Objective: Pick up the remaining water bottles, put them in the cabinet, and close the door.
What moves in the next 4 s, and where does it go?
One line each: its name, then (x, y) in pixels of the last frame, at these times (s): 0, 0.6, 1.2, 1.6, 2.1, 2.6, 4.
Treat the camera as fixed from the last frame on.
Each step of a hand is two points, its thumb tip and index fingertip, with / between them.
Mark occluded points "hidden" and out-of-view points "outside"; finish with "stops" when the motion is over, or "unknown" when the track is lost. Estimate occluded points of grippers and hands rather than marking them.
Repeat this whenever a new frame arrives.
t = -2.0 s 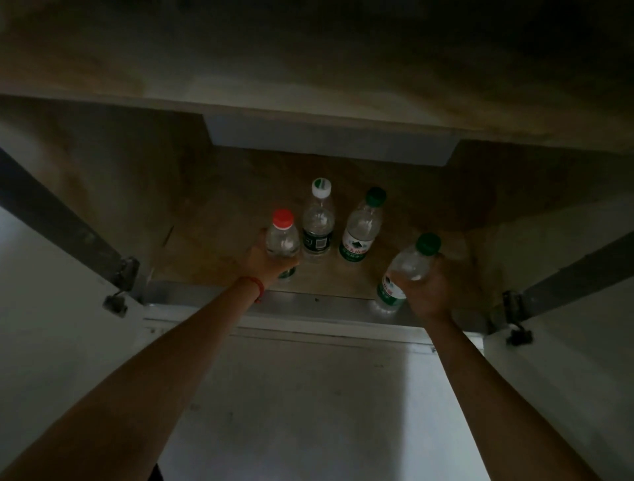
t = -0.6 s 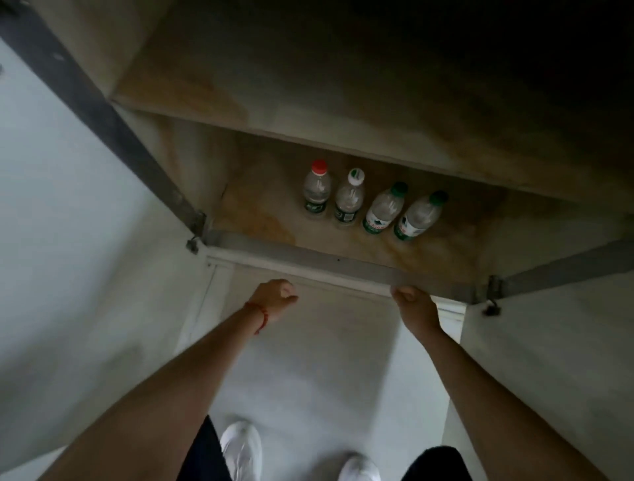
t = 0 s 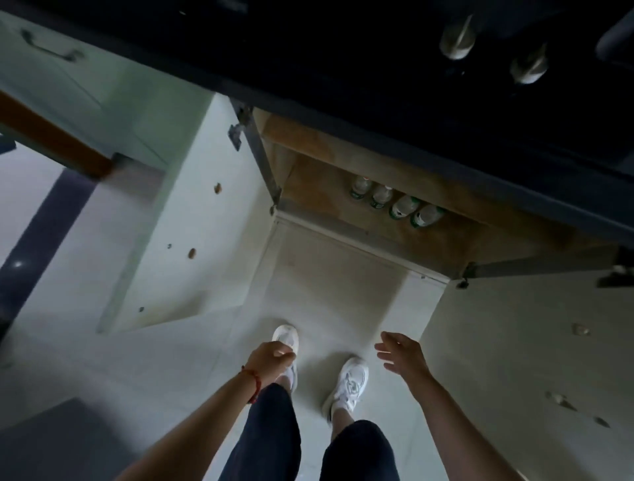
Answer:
left hand: (290, 354)/(292, 364) (199, 370)/(205, 373) outside outside outside outside outside
right hand: (380, 335)/(377, 338) (361, 320)/(357, 324) (283, 291)/(286, 304) outside outside outside outside

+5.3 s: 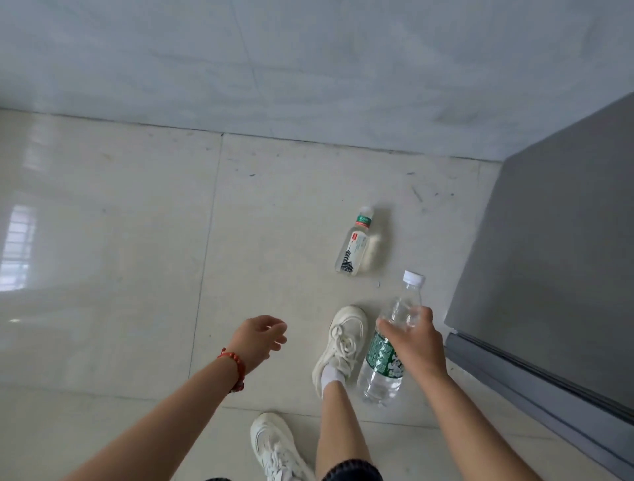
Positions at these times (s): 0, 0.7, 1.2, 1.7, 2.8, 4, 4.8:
white-capped water bottle with green label: (392, 339) (395, 287) (382, 287) (401, 285) outside hidden hidden
square tea bottle with white label: (355, 243) (355, 243) (353, 244) (345, 236) (520, 191) hidden hidden
left hand: (283, 323)/(287, 328) (350, 228)/(347, 232) (365, 245)/(345, 236) (359, 238)/(342, 226) (569, 239)/(580, 143) unknown
right hand: (378, 320)/(401, 310) (388, 269)/(406, 275) (377, 276)/(392, 279) (394, 274)/(410, 276) outside unknown

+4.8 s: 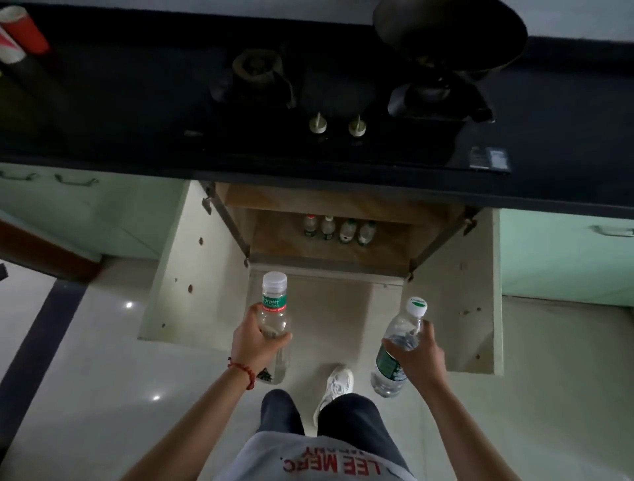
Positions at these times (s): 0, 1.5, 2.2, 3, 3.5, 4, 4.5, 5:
white-capped water bottle with green label: (398, 348) (377, 258) (384, 241) stops
square tea bottle with white label: (272, 329) (301, 244) (295, 231) stops
left hand: (290, 334)/(269, 306) (306, 250)/(297, 239) (299, 235)/(288, 225) unknown
right hand: (383, 342)/(411, 322) (370, 257)/(386, 250) (375, 240)/(394, 234) unknown

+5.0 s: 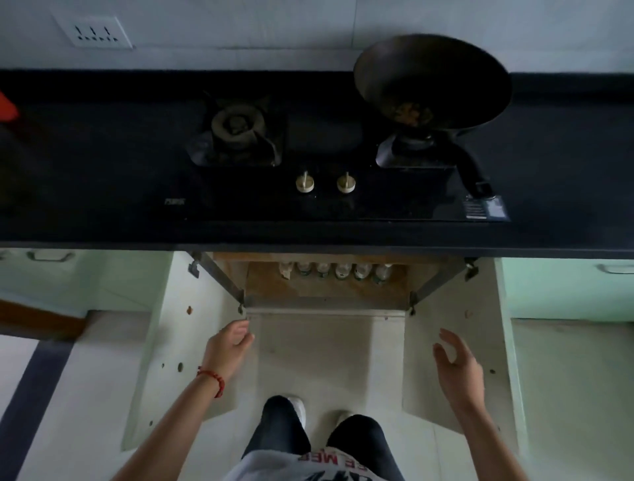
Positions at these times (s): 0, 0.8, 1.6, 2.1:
pale green cabinet door: (185, 342) (195, 344) (254, 296) (243, 274)
pale green cabinet door: (468, 347) (457, 347) (414, 300) (406, 279)
left hand: (251, 333)/(249, 321) (168, 346)/(162, 342) (268, 292)/(239, 288) (283, 257)/(263, 246)
right hand: (437, 345)/(439, 329) (480, 365)/(489, 360) (396, 304)/(395, 304) (379, 262)/(380, 253)

